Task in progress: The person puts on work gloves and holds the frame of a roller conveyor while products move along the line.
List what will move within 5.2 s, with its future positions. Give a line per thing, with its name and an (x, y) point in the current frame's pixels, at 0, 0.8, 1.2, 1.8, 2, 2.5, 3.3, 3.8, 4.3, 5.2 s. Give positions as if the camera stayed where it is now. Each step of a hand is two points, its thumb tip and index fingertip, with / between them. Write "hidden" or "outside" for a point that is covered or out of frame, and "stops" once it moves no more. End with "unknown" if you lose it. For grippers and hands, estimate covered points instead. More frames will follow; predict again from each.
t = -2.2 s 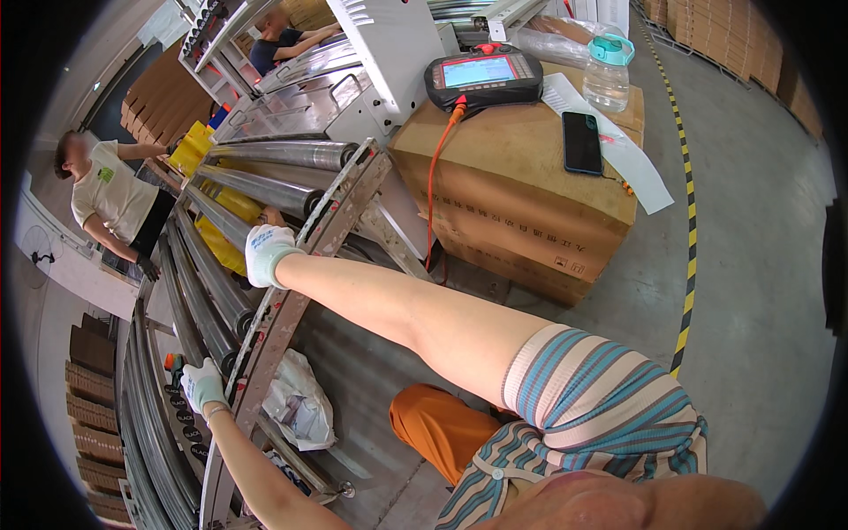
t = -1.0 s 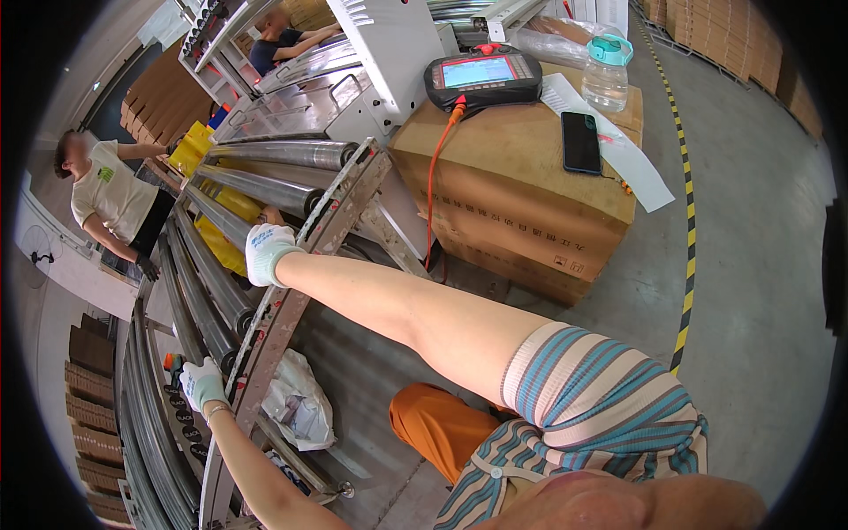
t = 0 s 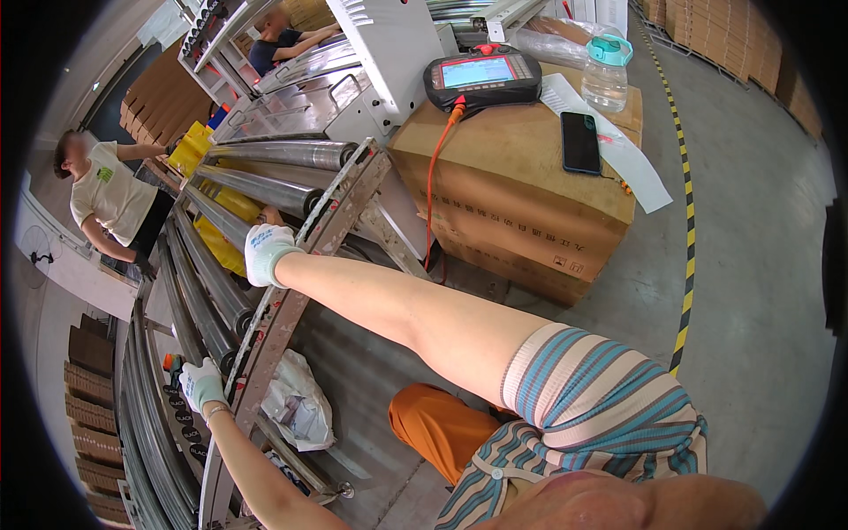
left hand: (205, 361)/(192, 370) (206, 360)/(192, 369) (205, 361)/(192, 369) (205, 360)/(192, 369) (204, 360)/(191, 369) (195, 356)/(184, 361) (515, 211)/(516, 200) (421, 235)/(421, 229) (210, 313)/(203, 311) (231, 329)/(207, 339)
right hand: (260, 269)/(263, 246) (257, 271)/(262, 244) (258, 271)/(262, 243) (261, 270)/(263, 247) (259, 270)/(262, 246) (255, 271)/(259, 249) (256, 258)/(270, 239) (248, 256)/(258, 243) (254, 265)/(259, 238) (267, 263)/(270, 232)

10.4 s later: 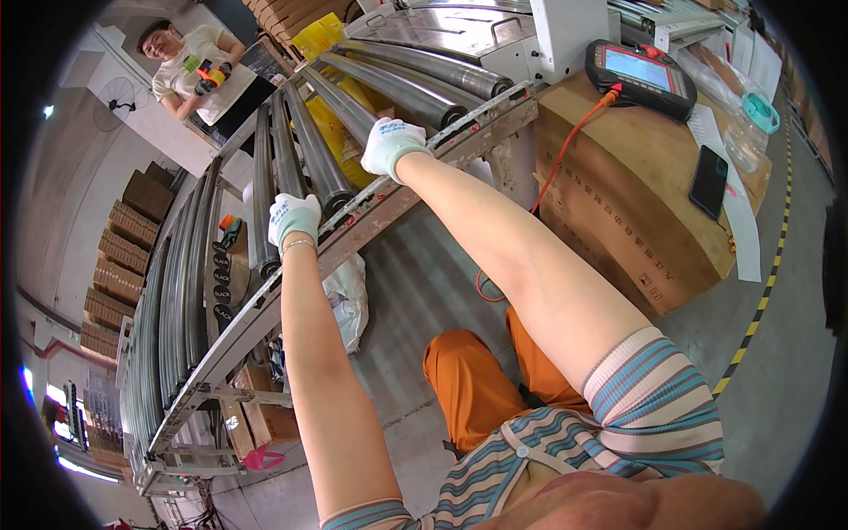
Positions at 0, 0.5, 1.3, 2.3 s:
right hand: (376, 155)/(389, 133) (376, 154)/(390, 133) (366, 155)/(369, 146) (365, 157)/(371, 145)

